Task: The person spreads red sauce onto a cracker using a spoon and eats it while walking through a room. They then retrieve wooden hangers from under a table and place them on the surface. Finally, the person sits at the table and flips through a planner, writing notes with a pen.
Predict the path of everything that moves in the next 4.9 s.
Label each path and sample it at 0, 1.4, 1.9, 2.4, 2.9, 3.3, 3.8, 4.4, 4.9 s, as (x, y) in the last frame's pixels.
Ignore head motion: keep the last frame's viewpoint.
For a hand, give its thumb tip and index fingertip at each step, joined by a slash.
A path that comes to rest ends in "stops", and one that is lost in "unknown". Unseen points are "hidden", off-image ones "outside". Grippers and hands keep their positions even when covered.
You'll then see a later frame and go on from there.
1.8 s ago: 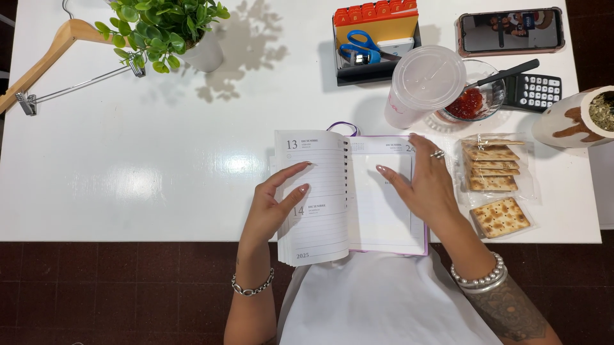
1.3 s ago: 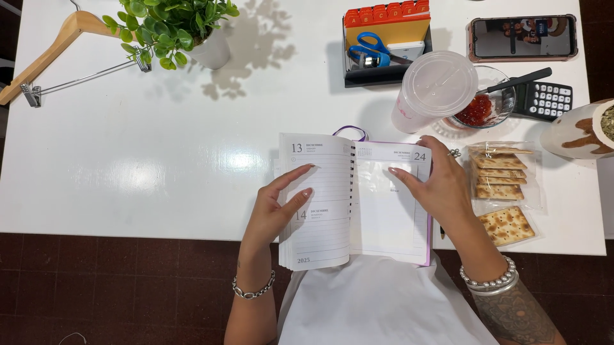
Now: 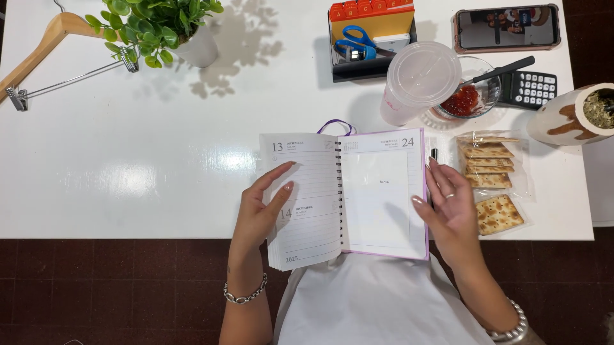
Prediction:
purple spiral planner: (342, 197) (363, 193) (361, 198) (361, 199) (363, 200) (368, 200) stops
mate cup with metal straw: (576, 115) (576, 115) (576, 115) (541, 142) (553, 147) (587, 164) (604, 171) (610, 190) outside
left hand: (293, 185)/(290, 161) (348, 222)/(323, 150) (345, 223)/(316, 154) (346, 221)/(321, 153) (349, 220)/(325, 155) (353, 218)/(325, 156) (355, 218)/(327, 155) stops

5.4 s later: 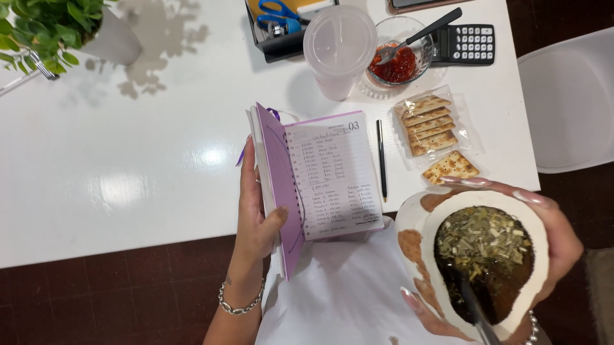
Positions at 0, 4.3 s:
purple spiral planner: (302, 182) (303, 203)
mate cup with metal straw: (472, 259) outside
right hand: (413, 298)/(518, 202) (455, 306)/(558, 207)

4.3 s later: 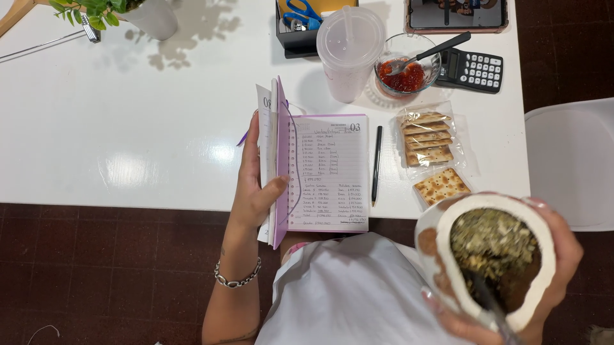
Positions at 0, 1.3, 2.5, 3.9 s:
mate cup with metal straw: (487, 259) (494, 125) stops
right hand: (433, 300)/(550, 204) (477, 137)/(499, 112) unknown

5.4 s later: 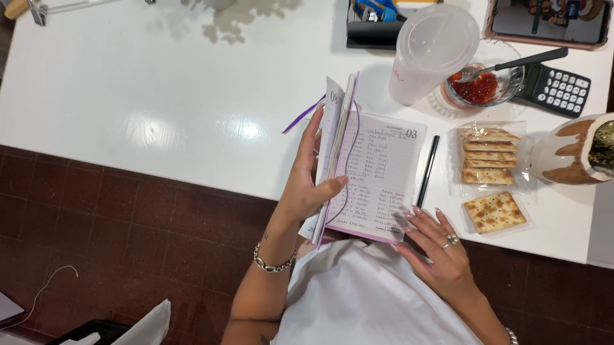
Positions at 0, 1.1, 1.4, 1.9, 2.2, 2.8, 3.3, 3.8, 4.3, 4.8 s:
purple spiral planner: (350, 171) (352, 166) (351, 165) (350, 164) (345, 168) (350, 170) (351, 171) (355, 171) (354, 170) (358, 157)
left hand: (346, 176)/(322, 110) (345, 173)/(323, 110) (346, 173)/(326, 111) (344, 173)/(323, 110) (343, 175)/(319, 112) (343, 177)/(319, 114) (339, 175)/(327, 119) (355, 178)/(324, 108) (346, 176)/(313, 105) (349, 165)/(313, 98)
right hand: (395, 246)/(406, 228) (402, 240)/(419, 220) (405, 240)/(423, 223) (448, 212)/(462, 204) (473, 196)/(493, 187) (476, 200)/(478, 196) (462, 238)/(448, 230) (591, 221)/(549, 242) (485, 227)/(474, 226) (467, 204)/(456, 216)

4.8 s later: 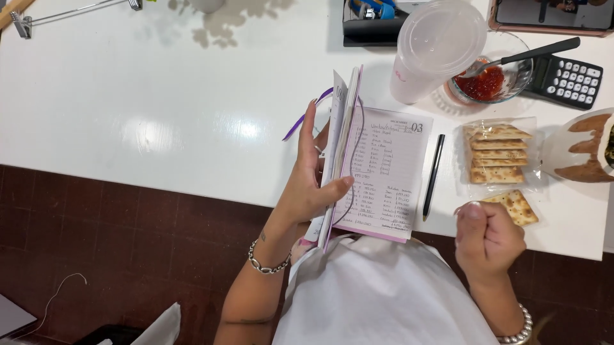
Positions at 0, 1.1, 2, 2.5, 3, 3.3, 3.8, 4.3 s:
purple spiral planner: (360, 168) (343, 164) (347, 163) (351, 161) (335, 158) (331, 150) (330, 136) (327, 138)
black pen: (433, 176) (433, 176) (433, 176) (433, 176) (437, 173) (432, 223) (389, 203) (393, 202)
left hand: (352, 178)/(310, 107) (324, 175)/(297, 115) (340, 178)/(310, 116) (345, 177)/(315, 115) (313, 171)/(292, 118) (303, 176)/(279, 121) (312, 181)/(286, 122) (309, 181)/(283, 122)
right hand: (475, 209)/(464, 221) (517, 197)/(505, 207) (458, 218)/(452, 225) (420, 223)/(424, 223) (435, 200)/(444, 201) (405, 202)/(412, 201) (372, 186)/(378, 190) (388, 179)/(386, 188)

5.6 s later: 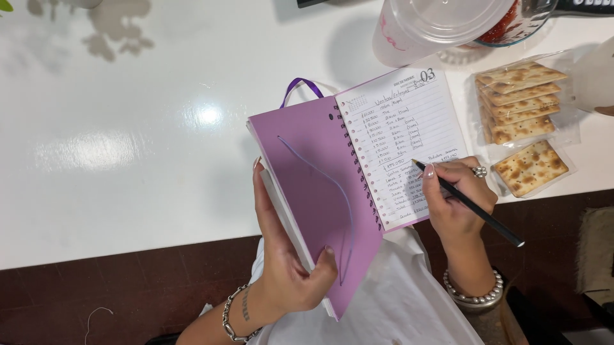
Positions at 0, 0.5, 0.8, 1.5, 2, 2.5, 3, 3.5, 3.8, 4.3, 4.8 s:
purple spiral planner: (357, 168) (359, 166) (358, 171) (356, 177) (363, 184) (361, 192) (377, 181) (377, 186) (383, 183) (373, 186) (373, 186)
black pen: (468, 203) (486, 197) (497, 227) (492, 242) (518, 237) (458, 292) (366, 314) (390, 276) (388, 276) (440, 254) (500, 224)
loose handwritten planner pages: (403, 144) (403, 144) (403, 144) (409, 144) (413, 138) (401, 141) (321, 181) (335, 183) (343, 183) (336, 166) (389, 155)
left hand: (325, 249)/(256, 175) (327, 249)/(255, 177) (319, 246)/(242, 180) (285, 221)/(252, 181) (305, 219)/(284, 183) (271, 227)/(302, 193) (289, 206)/(300, 195) (306, 202)/(303, 201) (309, 202)/(305, 196) (270, 201)/(287, 226) (275, 203)/(302, 202)
right hand: (430, 166)/(433, 172) (465, 155)/(462, 164) (494, 183)/(489, 177) (428, 219)/(497, 218) (459, 213)/(523, 216) (419, 256)/(443, 275) (344, 295)/(351, 292) (364, 274)/(381, 259) (373, 273)/(380, 260) (428, 222)/(434, 240) (471, 184)/(501, 200)

